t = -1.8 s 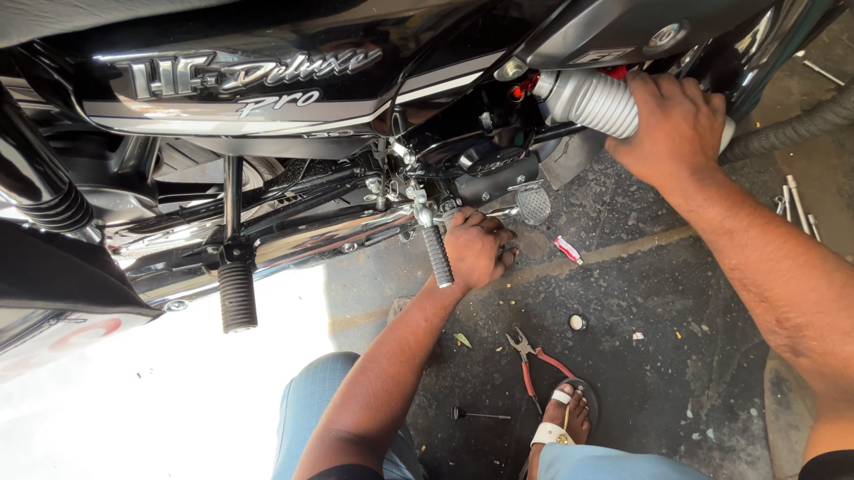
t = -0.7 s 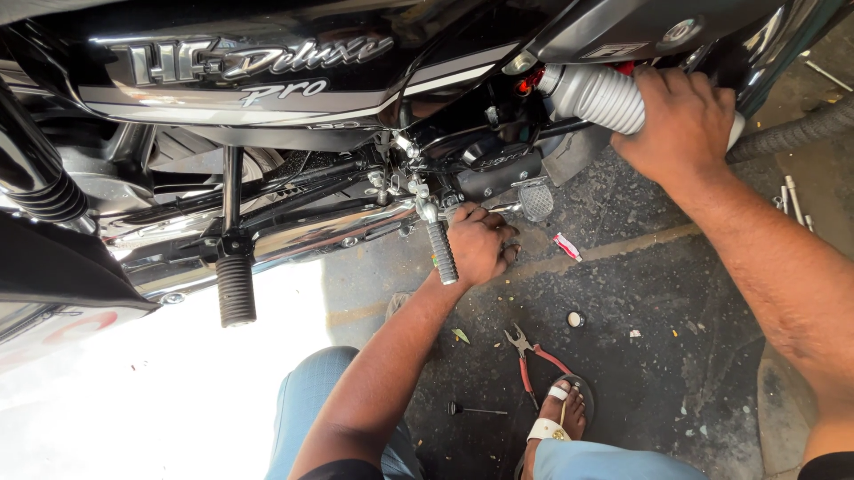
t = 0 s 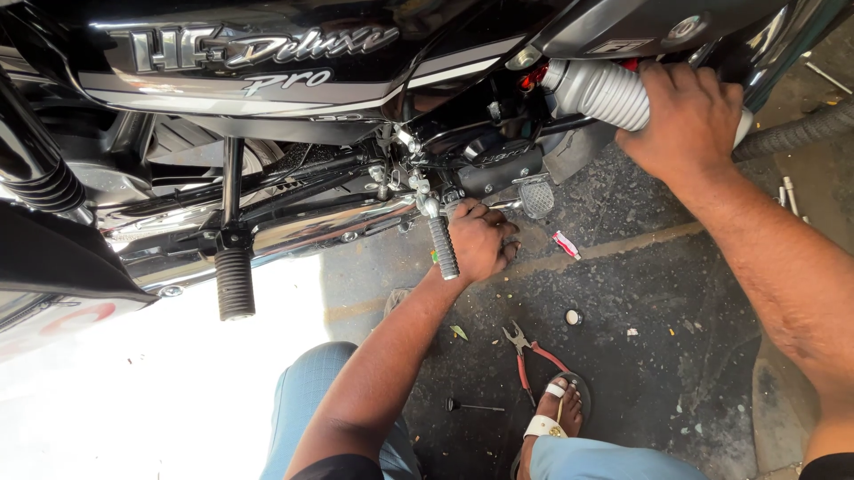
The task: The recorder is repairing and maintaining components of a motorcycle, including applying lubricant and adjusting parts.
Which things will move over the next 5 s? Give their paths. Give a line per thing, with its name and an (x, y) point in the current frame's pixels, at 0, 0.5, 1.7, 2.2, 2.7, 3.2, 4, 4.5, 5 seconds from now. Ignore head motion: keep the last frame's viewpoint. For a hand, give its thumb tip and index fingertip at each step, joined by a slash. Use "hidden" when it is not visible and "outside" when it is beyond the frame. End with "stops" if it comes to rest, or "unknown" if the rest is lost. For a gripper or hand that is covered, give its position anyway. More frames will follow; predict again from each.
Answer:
right hand: (625, 136)/(651, 79) (628, 136)/(654, 77) (632, 134)/(658, 78) (631, 132)/(658, 78) (637, 133)/(659, 79) stops

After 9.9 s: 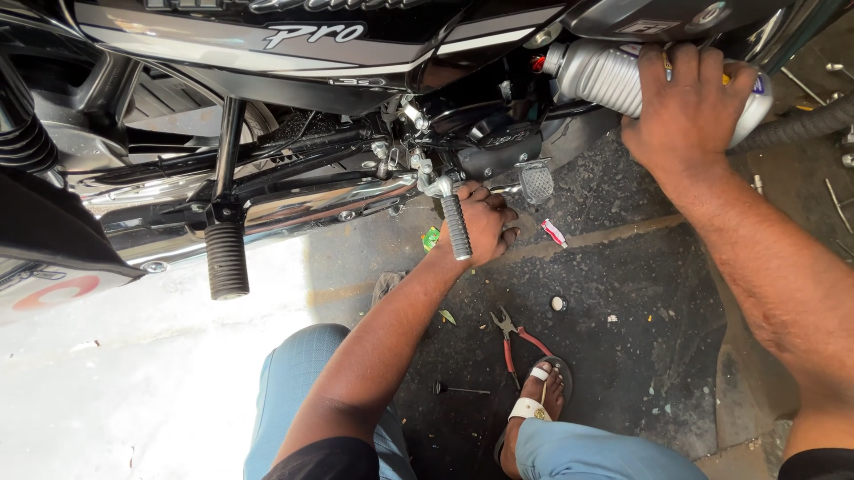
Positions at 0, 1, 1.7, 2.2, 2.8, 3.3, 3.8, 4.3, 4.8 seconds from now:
silver ribbed oil bottle: (651, 83) (653, 85) (657, 92) (663, 94) (665, 92) (681, 90) (656, 96) (654, 95) (646, 91)
left hand: (513, 233)/(511, 218) (512, 235)/(509, 219) (514, 236)/(511, 218) (519, 236)/(511, 224) (563, 221)/(544, 209) (590, 80)/(649, 67) (582, 61)/(613, 71) (592, 66)/(615, 77) (606, 74)/(589, 98)
right hand: (638, 115)/(659, 66) (636, 123)/(654, 64) (640, 133)/(651, 65) (634, 135)/(652, 60) (626, 112)/(643, 55) (628, 101)/(636, 86) (668, 168)/(718, 49) (686, 143)/(734, 95) (684, 147)/(735, 97)

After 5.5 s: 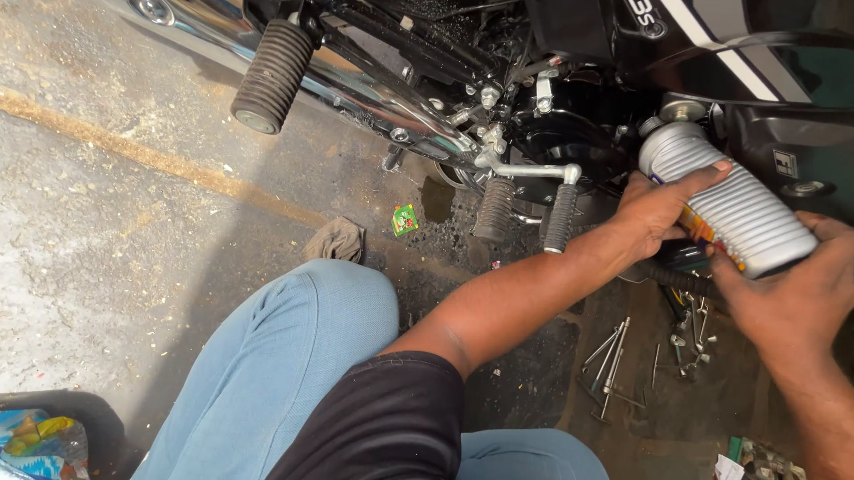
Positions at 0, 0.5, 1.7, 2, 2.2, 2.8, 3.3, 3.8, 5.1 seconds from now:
silver ribbed oil bottle: (727, 197) (726, 202) (757, 198) (760, 193) (753, 192) (751, 187) (752, 188) (754, 189) (759, 179)
left hand: (732, 164)/(666, 175) (731, 160)/(695, 187) (758, 153)/(686, 189) (755, 153)/(697, 184) (755, 151)/(696, 182) (749, 151)/(713, 175) (730, 157)/(683, 170) (744, 164)/(711, 175) (729, 158)/(659, 141)
right hand: (723, 256)/(802, 240) (722, 264)/(798, 253) (754, 258)/(836, 228) (748, 253)/(808, 226) (748, 250)/(835, 226) (751, 248)/(840, 217) (751, 244)/(847, 202) (756, 248)/(804, 224) (762, 241)/(847, 216)

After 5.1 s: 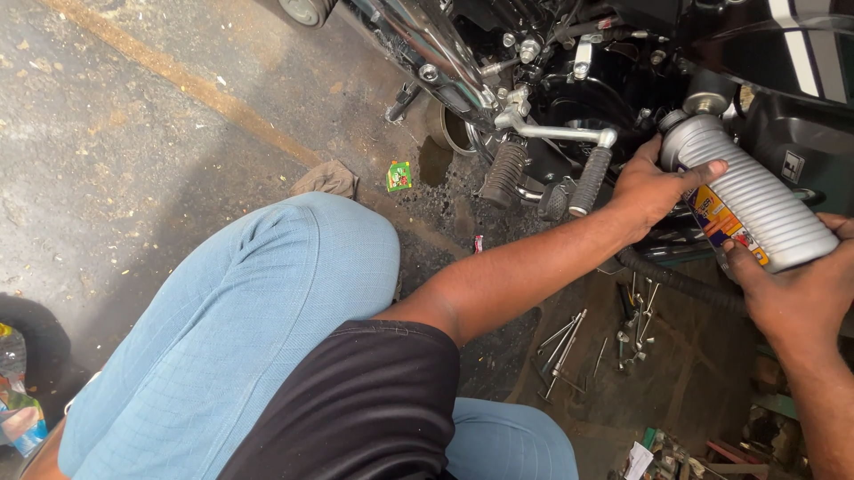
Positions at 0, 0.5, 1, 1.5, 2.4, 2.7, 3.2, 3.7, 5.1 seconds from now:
silver ribbed oil bottle: (745, 193) (746, 196) (748, 204) (754, 201) (681, 199) (629, 247) (538, 301) hidden (618, 300)
grey-brown rag: (327, 180) (327, 180) (327, 180) (327, 180) (327, 180) (327, 180) (336, 203) (378, 214) (475, 282)
black-capped oil dipstick: hidden hidden hidden hidden hidden hidden (308, 316) (304, 306) (435, 269)
left hand: (724, 168)/(658, 143) (729, 170)/(663, 147) (732, 178)/(660, 153) (726, 177)/(667, 152) (690, 224)/(641, 186) (616, 263)/(613, 211) (319, 181)/(323, 151) (347, 210)/(349, 174) (462, 288)/(443, 276)
right hand: (735, 251)/(814, 238) (735, 256)/(807, 245) (734, 261)/(780, 244) (741, 255)/(780, 232) (653, 262)/(699, 249) (573, 275)/(652, 273) (482, 314)/(527, 305) (330, 311)/(326, 297) (458, 278)/(452, 263)

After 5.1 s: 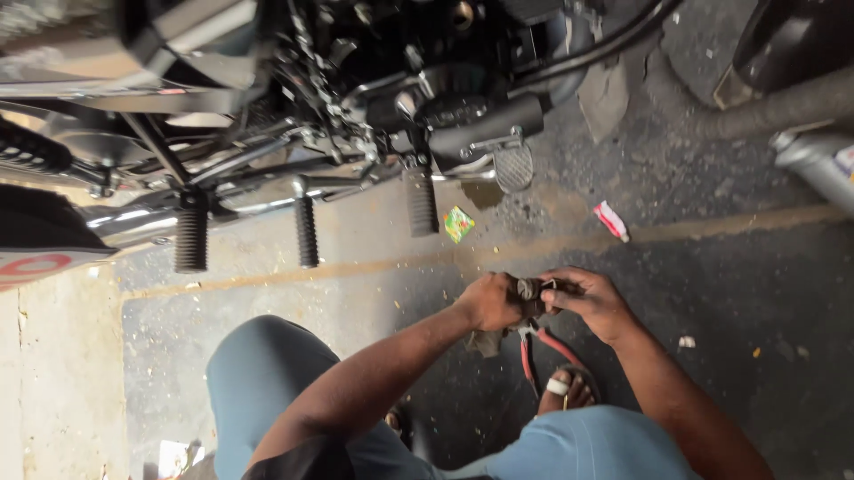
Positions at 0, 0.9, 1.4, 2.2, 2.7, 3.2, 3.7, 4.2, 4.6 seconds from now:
grey-brown rag: (514, 307) (501, 277) outside outside (480, 55) (458, 341) stops
black-capped oil dipstick: (550, 288) (588, 303) (597, 315) (597, 315) (597, 315) (597, 315) (597, 315) hidden hidden
small red and white tube: (611, 221) (611, 221) (611, 221) (611, 221) (611, 221) (602, 214) (568, 263) (568, 264) (561, 267)
left hand: (540, 309)/(525, 303) (514, 283)/(516, 249) (451, 242)/(452, 200) (447, 274)/(457, 220) (456, 273)/(464, 218) (485, 327)/(491, 310) (556, 271)/(551, 264) (564, 265)/(558, 282) (569, 268)/(561, 275)
right hand: (548, 295)/(541, 279) (570, 257)/(566, 239) (417, 27)/outside (402, 30)/(420, 4) (538, 38)/(531, 24) (604, 223)/(619, 214) (586, 258)/(580, 249) (592, 262)/(590, 257) (584, 262)/(595, 273)

